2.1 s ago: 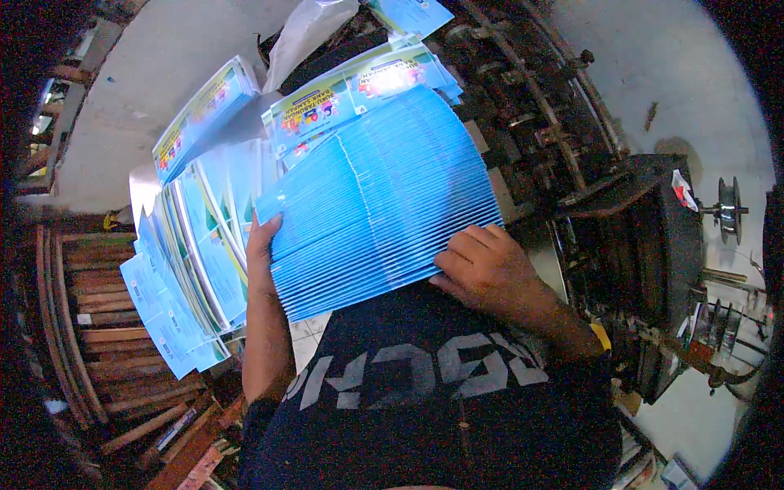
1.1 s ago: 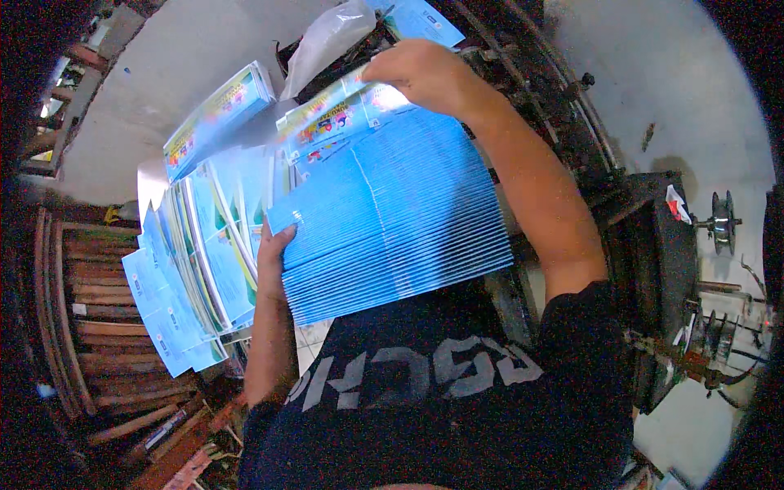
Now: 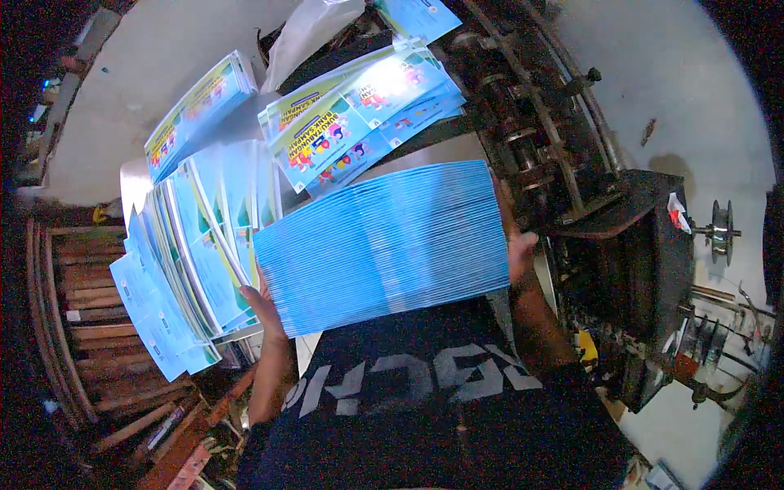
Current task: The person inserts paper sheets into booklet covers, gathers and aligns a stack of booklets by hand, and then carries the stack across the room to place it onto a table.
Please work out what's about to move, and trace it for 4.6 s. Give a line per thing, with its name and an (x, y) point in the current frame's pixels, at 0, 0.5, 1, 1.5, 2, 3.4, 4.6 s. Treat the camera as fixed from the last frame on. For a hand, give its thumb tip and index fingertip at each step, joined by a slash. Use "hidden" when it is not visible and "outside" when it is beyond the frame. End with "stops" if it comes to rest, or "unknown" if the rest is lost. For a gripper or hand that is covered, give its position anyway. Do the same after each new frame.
thick stack of blue booklets: (383, 245) (382, 238) (380, 236) (379, 237) (380, 238) (384, 237) (386, 228)
left hand: (235, 281)/(266, 251) (265, 265)/(270, 243) (258, 265)/(277, 249) (257, 268)/(277, 252) (264, 264)/(278, 246) (264, 224)/(267, 229) (379, 235)/(345, 157)
right hand: (523, 217)/(487, 198) (503, 215)/(480, 200) (498, 208)/(481, 193) (504, 202)/(479, 182) (509, 206)/(479, 189) (475, 178)/(483, 136) (415, 277)/(398, 245)

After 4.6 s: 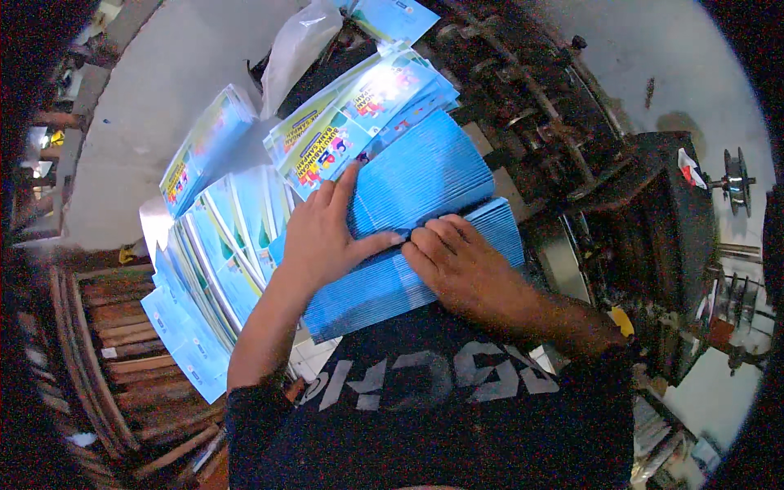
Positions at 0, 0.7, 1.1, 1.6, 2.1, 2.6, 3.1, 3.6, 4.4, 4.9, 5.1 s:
thick stack of blue booklets: (398, 233) (406, 244) (374, 234) (419, 158) (396, 179) (374, 199) (234, 431) outside outside outside outside
left hand: (392, 240)/(348, 171) (406, 251)/(391, 210) (359, 196)/(334, 160) (359, 171)/(369, 171) (386, 187)/(365, 177) (384, 272)/(301, 227) (280, 473)/(229, 459) outside outside outside outside
right hand: (432, 276)/(411, 247) (439, 274)/(431, 264) (485, 288)/(474, 252) (463, 172)/(469, 160) (419, 181)/(430, 174) (380, 212)/(381, 198) (251, 411)/(251, 379) outside/(266, 479) outside outside outside

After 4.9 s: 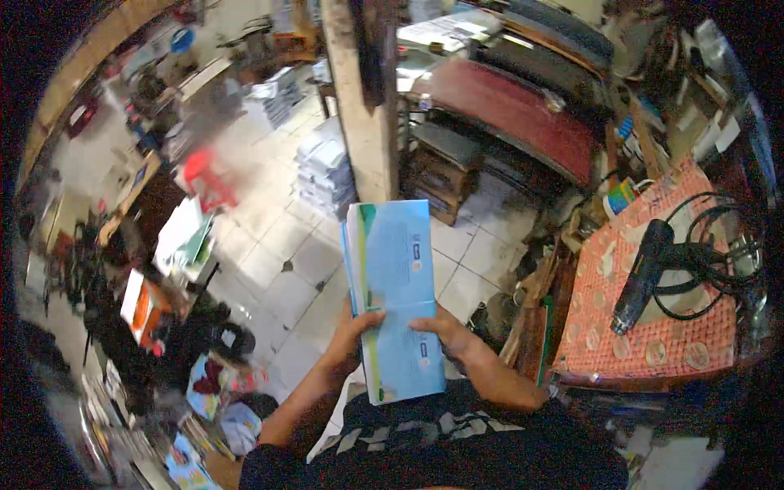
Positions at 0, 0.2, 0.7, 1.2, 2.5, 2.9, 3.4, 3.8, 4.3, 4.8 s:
thick stack of blue booklets: (392, 304) (432, 243) (488, 147) (512, 115) (536, 134) (536, 135) (536, 136) (537, 136) (536, 137) (532, 147)
left hand: (382, 313)/(368, 289) (422, 240)/(409, 224) (466, 133)/(473, 139) (488, 112)/(495, 125) (507, 109)/(509, 119) (506, 108)/(512, 118) (517, 115)/(512, 119) (511, 110)/(510, 120) (502, 111)/(502, 120) (500, 140)/(500, 140)
right hand: (411, 323)/(405, 294) (441, 267)/(435, 252) (498, 154)/(491, 151) (521, 119)/(530, 114) (566, 134)/(557, 140) (569, 143)/(558, 146) (563, 146)/(561, 149) (568, 146)/(559, 148) (571, 146)/(562, 149) (564, 161)/(563, 152)

